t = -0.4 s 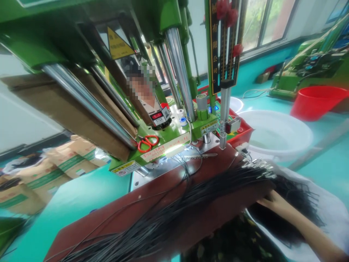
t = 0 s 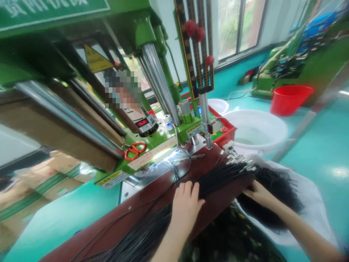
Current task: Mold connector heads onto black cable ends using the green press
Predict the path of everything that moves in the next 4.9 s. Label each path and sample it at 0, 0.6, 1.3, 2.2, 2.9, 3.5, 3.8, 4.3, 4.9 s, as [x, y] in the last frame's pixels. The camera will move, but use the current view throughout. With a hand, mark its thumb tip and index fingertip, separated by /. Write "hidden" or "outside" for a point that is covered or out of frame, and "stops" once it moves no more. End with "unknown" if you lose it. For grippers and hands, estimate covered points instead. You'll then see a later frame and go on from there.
bunch of black cables with metal plugs: hidden hidden hidden [237, 161] [256, 176] [255, 172] [248, 182] [231, 192] [200, 186]
left hand: [199, 199]/[198, 186] [192, 179]/[191, 179] [185, 176]/[186, 175] [223, 164]/[220, 172] [215, 169]/[212, 169] [222, 174]/[221, 179] [244, 201]/[244, 200] [233, 193]/[241, 203] [203, 177]/[208, 185]

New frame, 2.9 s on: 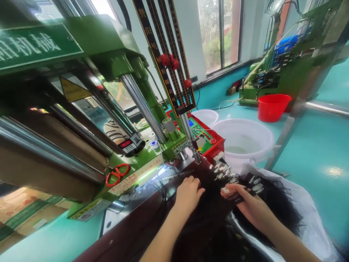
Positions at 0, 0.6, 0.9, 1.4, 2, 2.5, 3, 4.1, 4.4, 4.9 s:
slotted metal fixture bar: [184, 173] [184, 173] [184, 173] [184, 173] [184, 172] [190, 174] [205, 174] [209, 179] stops
bunch of black cables with metal plugs: [240, 194] [237, 189] [230, 203] [217, 214] [184, 210] [181, 214] hidden [197, 204] [198, 205] [189, 205]
left hand: [202, 187]/[199, 187] [206, 194]/[206, 199] [227, 226]/[229, 223] [218, 216]/[228, 226] [187, 199]/[194, 207] [182, 202]/[190, 205] unknown
right hand: [238, 186]/[229, 186] [233, 177]/[222, 176] [222, 190]/[212, 195] [196, 190]/[186, 189] [185, 174]/[178, 173] [196, 180]/[195, 182] [211, 196]/[203, 185] [212, 190]/[207, 181] stops

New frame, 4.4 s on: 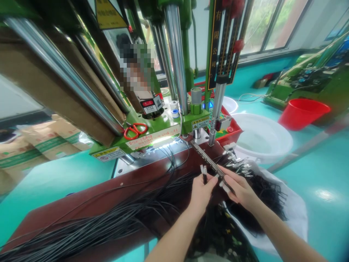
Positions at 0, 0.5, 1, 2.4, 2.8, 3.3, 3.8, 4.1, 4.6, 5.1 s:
slotted metal fixture bar: [213, 166] [214, 165] [212, 167] [211, 167] [210, 169] [210, 168] [211, 168] [210, 172] [210, 174] hidden
bunch of black cables with metal plugs: [206, 180] [198, 178] [207, 181] [204, 180] [203, 180] [200, 179] [199, 183] [200, 188] [199, 192] [212, 201]
left hand: [217, 176]/[214, 183] [204, 169]/[205, 173] [213, 174]/[210, 183] [206, 170]/[205, 183] [201, 168]/[203, 179] [199, 165]/[196, 174] [190, 166]/[193, 181] [194, 168]/[193, 185] [190, 168]/[189, 184] [202, 224]/[205, 212]
right hand: [224, 175]/[217, 166] [225, 174]/[218, 166] [225, 176]/[217, 167] [225, 177]/[216, 169] [222, 179]/[215, 171] [223, 179]/[215, 171] [224, 178]/[215, 170] [223, 179]/[214, 172] [223, 182]/[214, 174] unknown

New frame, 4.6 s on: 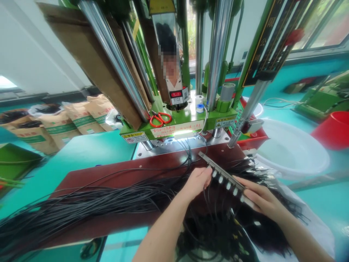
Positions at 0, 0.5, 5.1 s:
bunch of black cables with molded heads: [189, 154] [189, 154] [193, 141]
bunch of black cables with metal plugs: [216, 192] [227, 204] hidden
left hand: [210, 166]/[207, 181] [214, 223]/[219, 213] [189, 127]/[195, 129]

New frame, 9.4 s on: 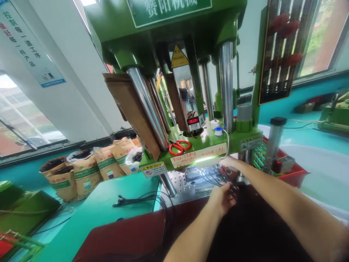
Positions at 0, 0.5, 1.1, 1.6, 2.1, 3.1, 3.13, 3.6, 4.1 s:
bunch of black cables with metal plugs: [232, 189] [226, 187] [219, 184] [219, 184] [219, 184] [215, 186] stops

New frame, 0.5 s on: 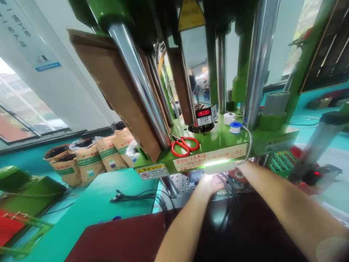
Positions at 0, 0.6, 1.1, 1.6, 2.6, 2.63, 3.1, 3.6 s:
bunch of black cables with metal plugs: [237, 193] [228, 188] [228, 188] [228, 188] [223, 191] [224, 191] [224, 189] [223, 188]

